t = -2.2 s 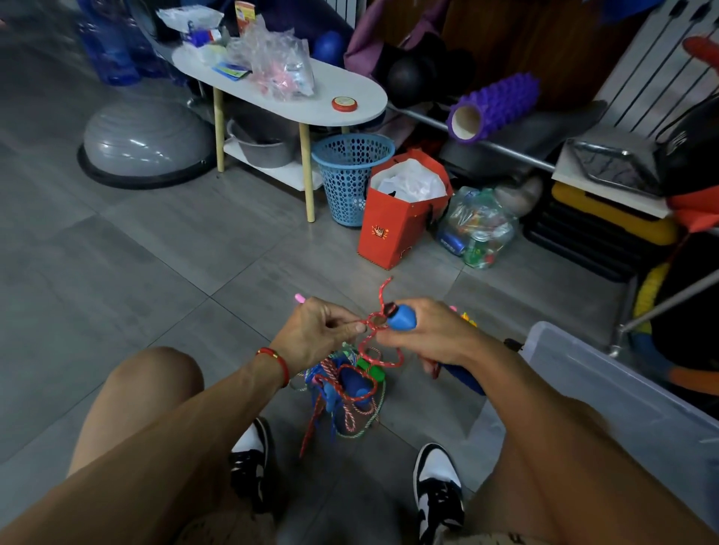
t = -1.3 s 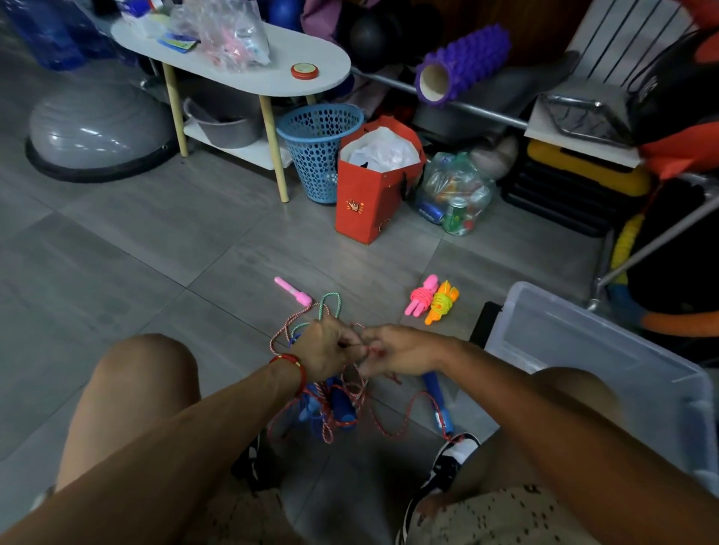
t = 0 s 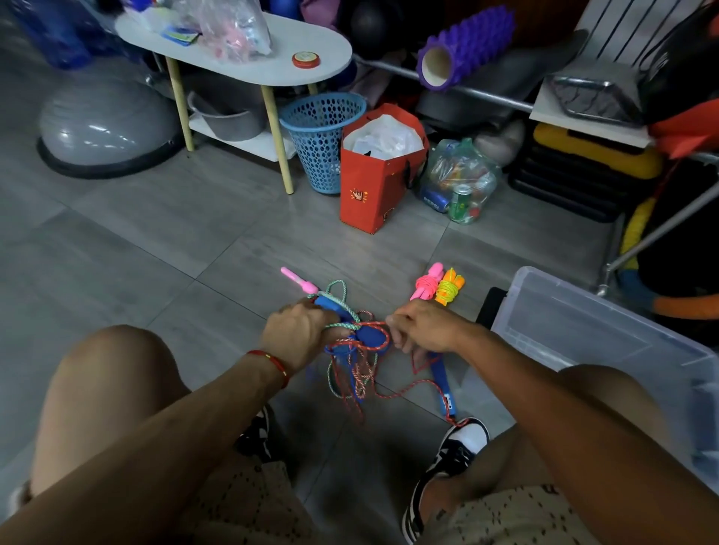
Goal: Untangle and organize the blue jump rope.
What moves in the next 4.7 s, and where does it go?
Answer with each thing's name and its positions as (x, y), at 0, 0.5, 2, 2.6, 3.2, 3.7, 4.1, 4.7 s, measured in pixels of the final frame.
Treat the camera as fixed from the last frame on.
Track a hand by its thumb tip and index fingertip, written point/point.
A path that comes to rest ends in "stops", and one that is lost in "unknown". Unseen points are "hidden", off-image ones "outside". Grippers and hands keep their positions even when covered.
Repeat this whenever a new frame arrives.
jump rope with blue foam handles and red cord: (376, 340) (379, 333) (386, 320) (375, 360) (397, 338) (383, 326) (390, 377) (391, 342)
tangled bunch of pink, green and blue jump ropes: (346, 348) (342, 350) (343, 373) (335, 388) (337, 382) (331, 383) (329, 387) (330, 378)
left hand: (351, 335)/(335, 321) (350, 308)/(340, 316) (370, 340)/(373, 339) (336, 318)/(339, 303) (328, 321)/(326, 339) (317, 329)/(308, 340) (343, 326)/(336, 329) (336, 315)/(325, 330)
right hand: (388, 317)/(399, 342) (383, 310)/(387, 323) (402, 250)/(416, 275) (352, 333)/(350, 347) (422, 304)/(427, 313) (438, 224)/(434, 243) (359, 343)/(344, 303) (444, 273)/(434, 281)

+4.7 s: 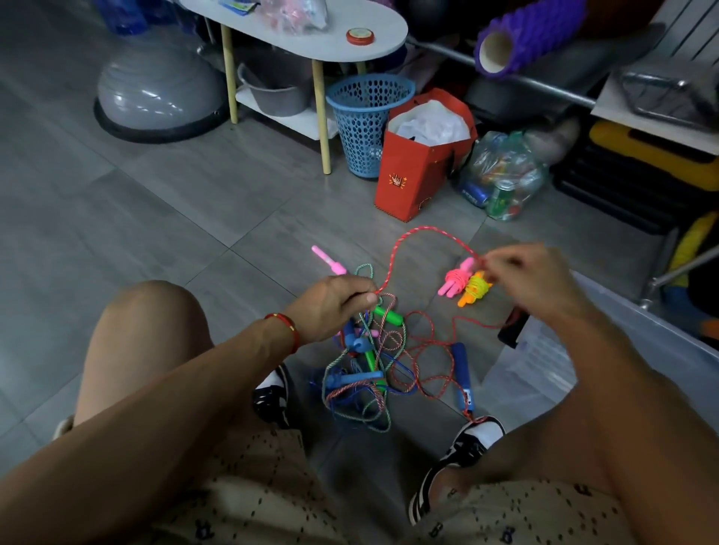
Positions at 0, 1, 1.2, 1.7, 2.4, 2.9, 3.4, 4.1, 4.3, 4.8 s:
jump rope with blue foam handles and red cord: (427, 326) (439, 327) (434, 334) (422, 345) (398, 341) (383, 346) (387, 327) (436, 344) (438, 349) (401, 306)
tangled bunch of pink, green and blue jump ropes: (362, 354) (370, 338) (375, 334) (367, 329) (360, 333) (356, 338) (361, 343) (364, 340) (365, 341) (367, 352)
left hand: (374, 293)/(361, 306) (360, 308)/(360, 294) (363, 298)/(359, 281) (365, 274)/(365, 262) (351, 278)/(343, 264) (343, 293)/(337, 281) (356, 285)/(347, 278) (349, 264)/(358, 274) (358, 266)/(362, 278) (377, 291)/(382, 287)
right hand: (489, 263)/(477, 270) (495, 242)/(487, 264) (450, 282)/(463, 266) (378, 316)/(387, 284) (393, 310)/(377, 298) (398, 297)/(397, 278) (382, 326)/(380, 291) (389, 299)/(387, 306) (379, 296)/(382, 289) (377, 297)/(386, 297)

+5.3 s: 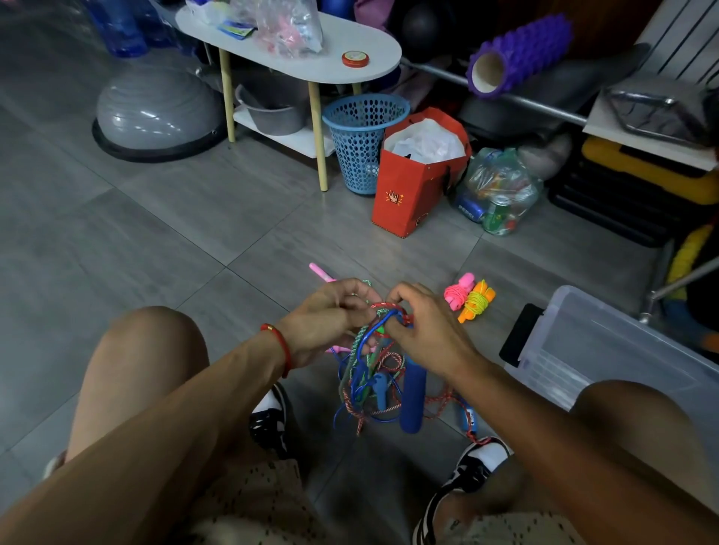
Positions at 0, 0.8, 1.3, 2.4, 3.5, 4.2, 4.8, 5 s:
jump rope with blue foam handles and red cord: (412, 376) (378, 324) (404, 327) (368, 326) (443, 353) (396, 357) (363, 327) (341, 324)
tangled bunch of pink, green and blue jump ropes: (366, 371) (365, 376) (328, 397) stops
left hand: (373, 316)/(379, 308) (353, 226)/(349, 262) (392, 272)/(392, 278) (396, 325)/(392, 325) (452, 365)/(450, 350) (421, 384)/(434, 376) (374, 359)/(393, 354) (343, 357)/(358, 357)
right hand: (388, 318)/(391, 311) (406, 363)/(406, 347) (399, 318)/(399, 313) (447, 392)/(453, 386) (484, 310)/(507, 330) (431, 271)/(452, 312) (404, 321)/(400, 291) (429, 296)/(439, 307)

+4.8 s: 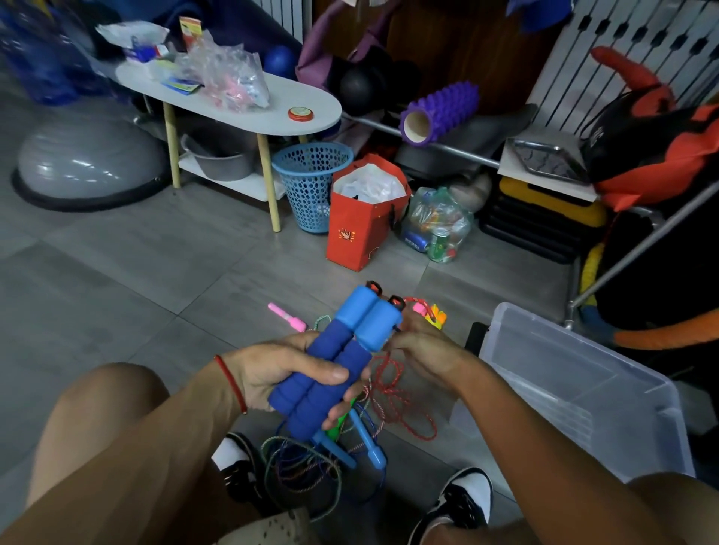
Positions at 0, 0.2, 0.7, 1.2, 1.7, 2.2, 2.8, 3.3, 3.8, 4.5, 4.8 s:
jump rope with blue foam handles and red cord: (337, 357) (317, 357) (374, 366) (269, 354) (308, 375) (297, 361) (266, 352) (318, 417) (304, 385) (302, 362) (301, 374)
left hand: (353, 385)/(368, 378) (322, 388)/(335, 386) (370, 372)/(370, 339) (279, 290)/(280, 299) (309, 304)/(314, 311) (308, 295)/(311, 311) (267, 299)/(270, 312) (377, 383)/(380, 364) (337, 351)/(328, 369) (310, 338)/(299, 351) (323, 345)/(305, 364)
right hand: (373, 348)/(366, 321) (394, 322)/(403, 332) (340, 334)/(364, 350) (425, 302)/(449, 328) (388, 299)/(405, 328) (355, 322)/(380, 346) (399, 345)/(403, 366) (360, 375)/(374, 394) (383, 363)/(387, 356) (419, 342)/(426, 350) (420, 342)/(414, 341)

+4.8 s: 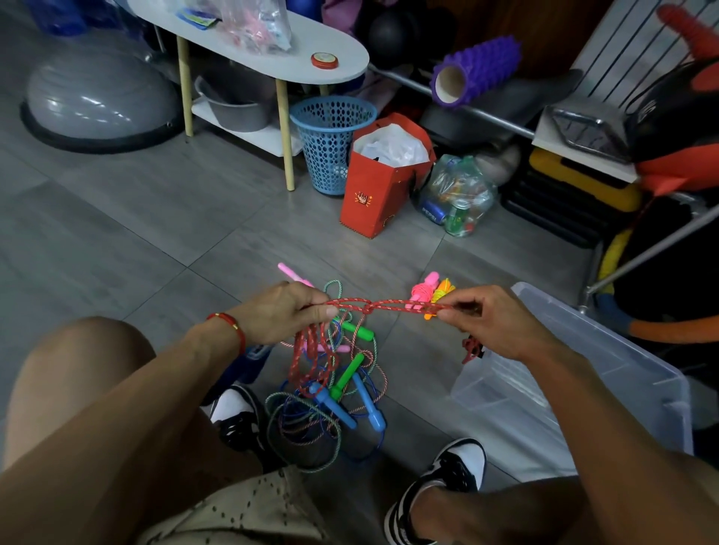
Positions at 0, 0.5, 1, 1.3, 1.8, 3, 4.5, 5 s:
jump rope with blue foam handles and red cord: (312, 335) (327, 359) (336, 355) (365, 345) (323, 345) (334, 324) (336, 326) (410, 322)
left hand: (337, 308)/(317, 326) (364, 318)/(341, 340) (368, 300)/(347, 331) (378, 329)/(358, 339) (373, 340)/(348, 336) (329, 310)/(319, 319) (451, 244)/(409, 248) (439, 320)/(419, 291)
right hand: (437, 314)/(431, 312) (383, 307)/(377, 322) (388, 322)/(381, 326) (377, 325)/(386, 290) (390, 328)/(377, 319) (503, 322)/(501, 323) (395, 282)/(394, 295) (439, 230)/(431, 256)

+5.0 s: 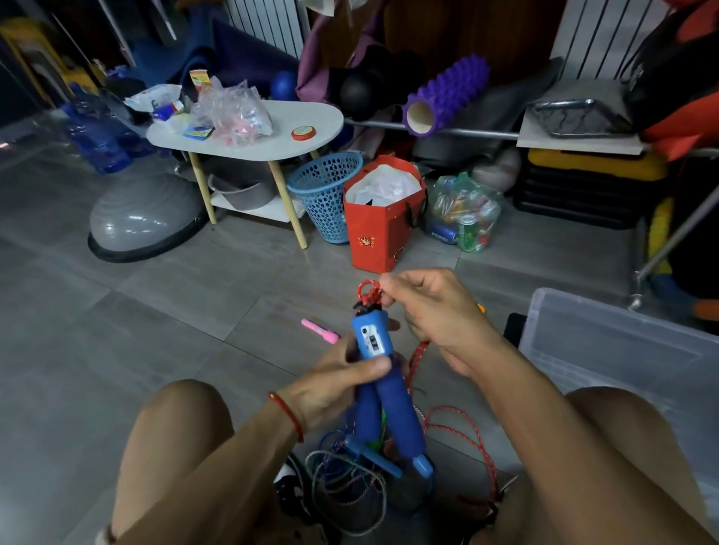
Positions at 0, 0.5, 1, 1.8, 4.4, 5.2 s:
jump rope with blue foam handles and red cord: (380, 371) (367, 346) (319, 329) (321, 305) (350, 359) (341, 348)
left hand: (397, 368)/(396, 334) (392, 380)/(386, 364) (344, 319)/(351, 337) (341, 340)/(341, 327) (323, 361)/(319, 356) (352, 373)/(320, 345)
right hand: (387, 276)/(387, 301) (395, 271)/(387, 295) (364, 323)/(363, 348) (362, 339)/(372, 372) (367, 381)/(363, 392) (370, 342)/(391, 374)

